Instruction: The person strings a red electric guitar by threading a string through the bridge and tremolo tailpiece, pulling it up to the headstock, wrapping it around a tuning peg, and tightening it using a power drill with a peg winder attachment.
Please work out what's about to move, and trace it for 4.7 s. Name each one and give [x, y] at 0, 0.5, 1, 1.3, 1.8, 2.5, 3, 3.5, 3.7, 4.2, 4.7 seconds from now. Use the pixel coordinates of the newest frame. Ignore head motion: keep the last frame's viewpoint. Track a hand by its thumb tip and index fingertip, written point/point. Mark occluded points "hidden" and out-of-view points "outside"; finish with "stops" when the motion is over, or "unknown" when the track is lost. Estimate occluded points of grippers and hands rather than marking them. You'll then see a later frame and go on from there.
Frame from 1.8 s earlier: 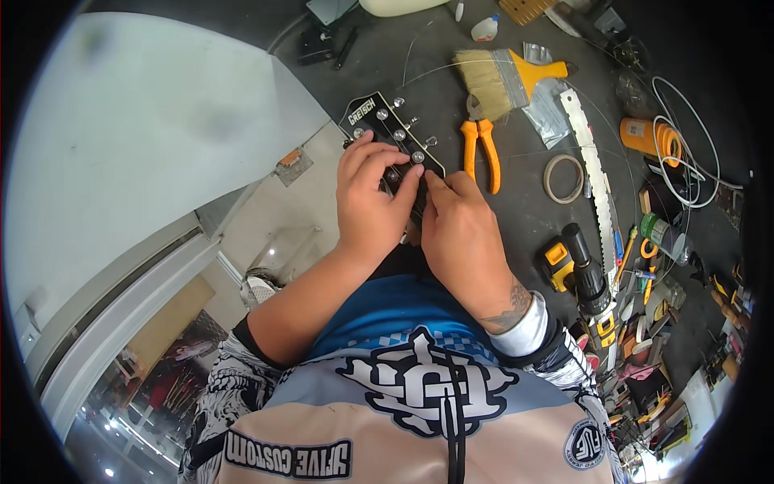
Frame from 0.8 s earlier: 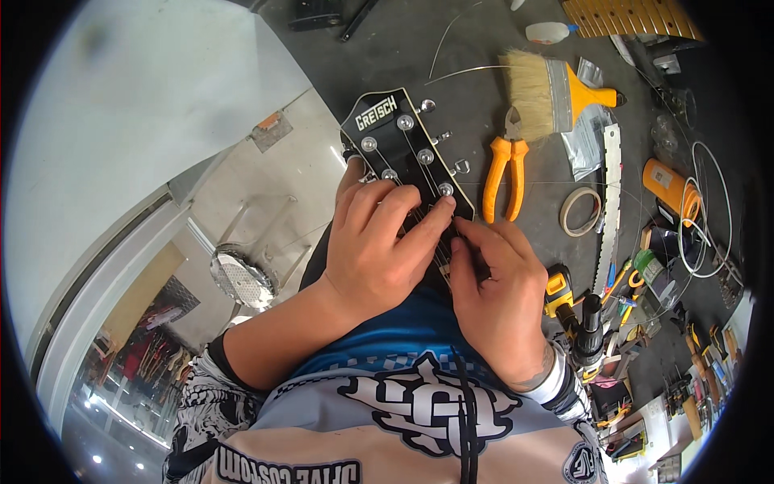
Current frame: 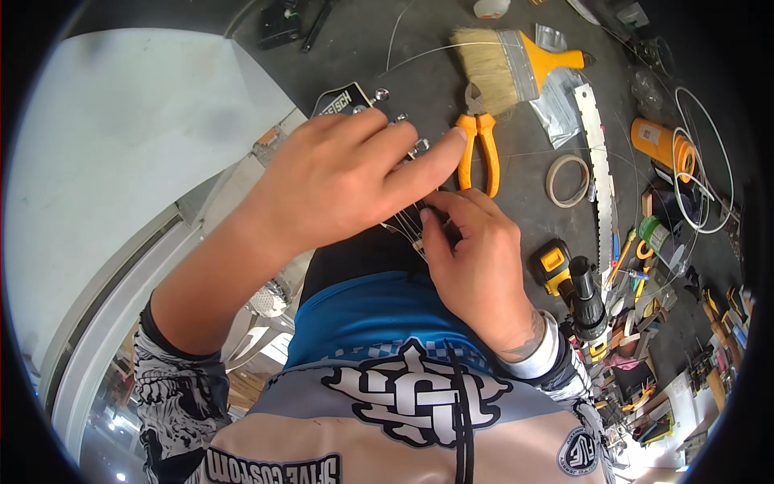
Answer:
thin metal guitar string: [426, 200] [422, 189] [421, 190] [419, 189] [420, 188] [431, 185] [434, 189] [417, 194] [417, 194] [406, 191] [402, 186]
left hand: [402, 162]/[444, 136] [406, 170]/[457, 197] [398, 176]/[437, 242] [397, 180]/[432, 236] [406, 186]/[407, 166] [410, 174]/[388, 107] [408, 172]/[405, 122] [384, 188]/[361, 136] [366, 185]/[345, 142] [376, 185]/[375, 170] [387, 174]/[387, 164]
right hand: [433, 214]/[429, 196] [433, 217]/[431, 196] [443, 226]/[437, 196] [448, 221]/[438, 193] [450, 219]/[442, 192] [451, 215]/[452, 181] [456, 207]/[454, 184] [456, 210]/[455, 188] [457, 221]/[462, 197] [385, 249]/[395, 215] [393, 238]/[399, 206]

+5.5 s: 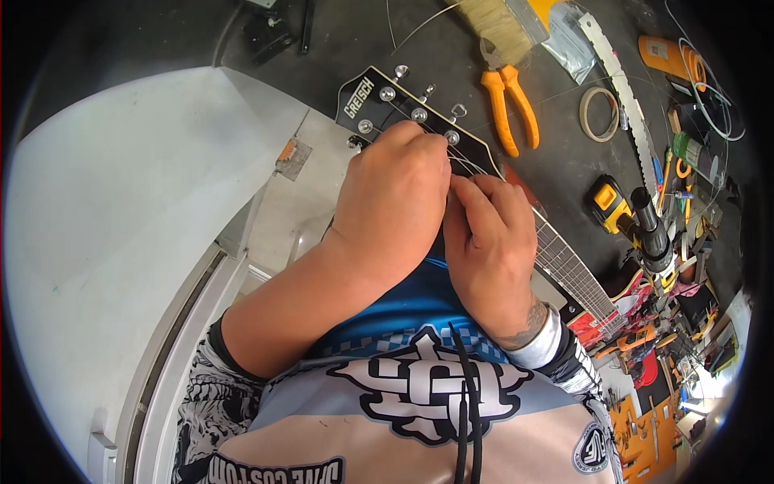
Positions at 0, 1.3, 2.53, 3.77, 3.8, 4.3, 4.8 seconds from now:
yellow and black cordless drill with peg winder: [654, 244] [654, 244] [642, 227] [605, 63] [603, 61] [575, 38] [550, 25]
thin metal guitar string: [457, 157] [454, 158] [440, 148] [467, 164] stops
left hand: [437, 155]/[439, 145] [437, 140]/[428, 135] [423, 127]/[411, 124] [449, 152]/[446, 143] [449, 152]/[446, 142] [449, 154]/[444, 146] [442, 149]/[440, 143]
right hand: [455, 208]/[455, 175] [459, 207]/[461, 180] [606, 225]/[633, 207] [598, 95]/[621, 85] [595, 93]/[620, 82] [575, 72]/[602, 57] [557, 57]/[583, 42]

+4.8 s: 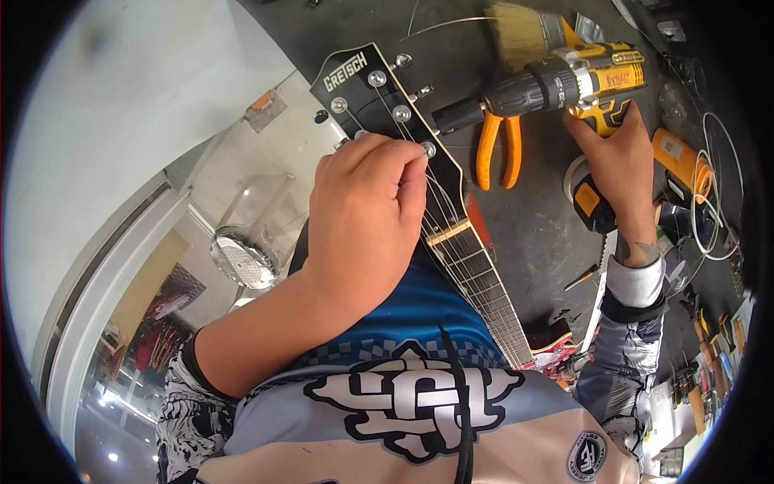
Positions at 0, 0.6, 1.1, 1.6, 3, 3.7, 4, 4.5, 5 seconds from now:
thin metal guitar string: [435, 184] [432, 182] [434, 184] [436, 185] [436, 167] stops
left hand: [416, 158]/[415, 152] [414, 160]/[407, 146] [421, 171]/[411, 160] [425, 176]/[416, 169] [447, 195]/[445, 190] [450, 196]/[448, 196] [451, 199]/[447, 197] stops

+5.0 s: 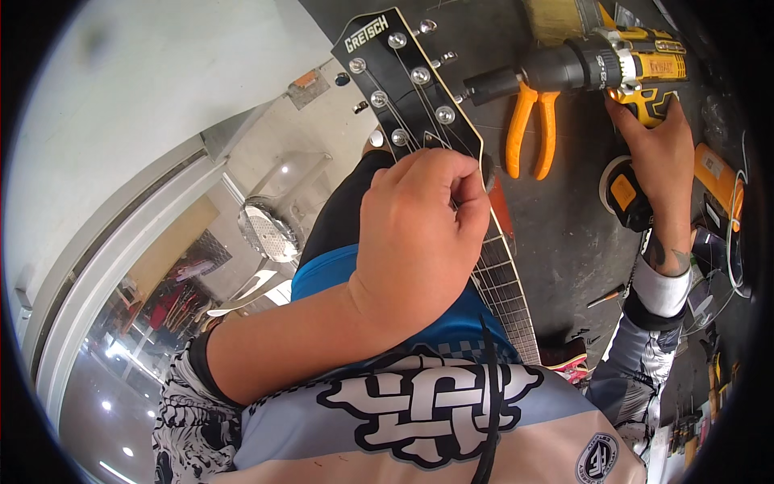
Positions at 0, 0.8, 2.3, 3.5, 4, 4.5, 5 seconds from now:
yellow and black cordless drill with peg winder: [619, 63] [620, 60] [617, 61] [620, 59] [625, 65] [716, 209] [638, 301]
left hand: [473, 178]/[470, 172] [469, 171]/[463, 159] [475, 174]/[468, 163] [469, 171]/[460, 164] [468, 231]/[478, 187] [436, 241]/[477, 209] [426, 211]/[478, 184]
right hand: [614, 96]/[642, 97] [614, 97]/[641, 97] [612, 95]/[639, 95] [614, 95]/[642, 96] [618, 102]/[647, 99] [671, 186]/[696, 191] [623, 245]/[640, 250]

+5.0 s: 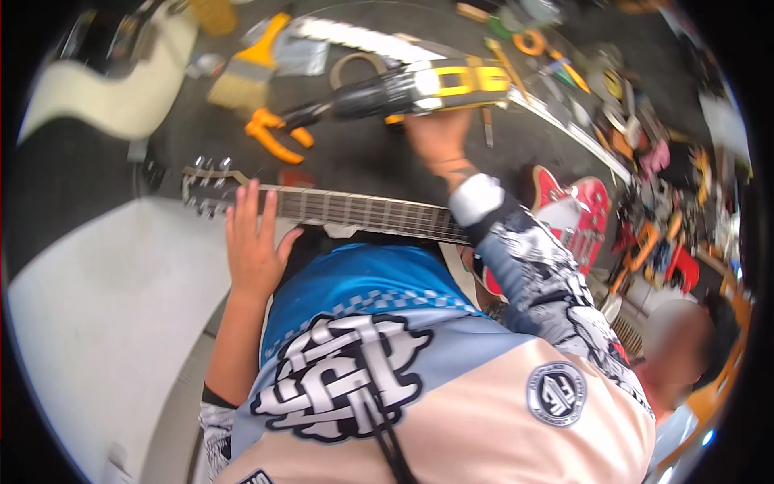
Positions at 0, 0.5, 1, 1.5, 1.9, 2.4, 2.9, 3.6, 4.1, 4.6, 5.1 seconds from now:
yellow and black cordless drill with peg winder: [423, 87] [424, 88] [407, 73] [458, 90] stops
small screwdriver with brown handle: [487, 125] [487, 125] [487, 125] [487, 125] [487, 125] [487, 125] [559, 184] [613, 244] [601, 231] stops
left hand: [293, 230]/[272, 188] [285, 217]/[271, 180] [284, 216]/[275, 177] [450, 235]/[471, 217] [522, 215]/[527, 199] [478, 194]/[466, 193] [495, 203]/[486, 201] [574, 247]/[580, 240] [575, 232]/[575, 229] stops
right hand: [396, 91]/[407, 74] [387, 91]/[433, 57] [407, 99]/[433, 80] [527, 248]/[536, 240] [606, 245]/[606, 242] [576, 150]/[572, 142] [464, 108]/[460, 105] [611, 243]/[613, 237] [594, 234]/[596, 230] stops

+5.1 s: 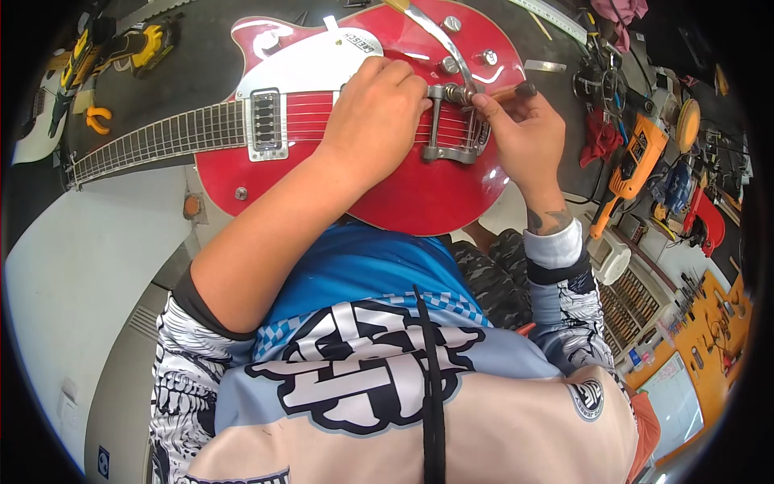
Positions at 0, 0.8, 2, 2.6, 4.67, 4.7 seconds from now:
small screwdriver with brown handle: [505, 96] [498, 119] [524, 134] [498, 123] [479, 163] [478, 163]
right hand: [476, 94]/[485, 95] [476, 110]/[486, 102] [501, 110]/[512, 112] [475, 111]/[497, 112] [463, 150]/[485, 154] [463, 150]/[485, 153]

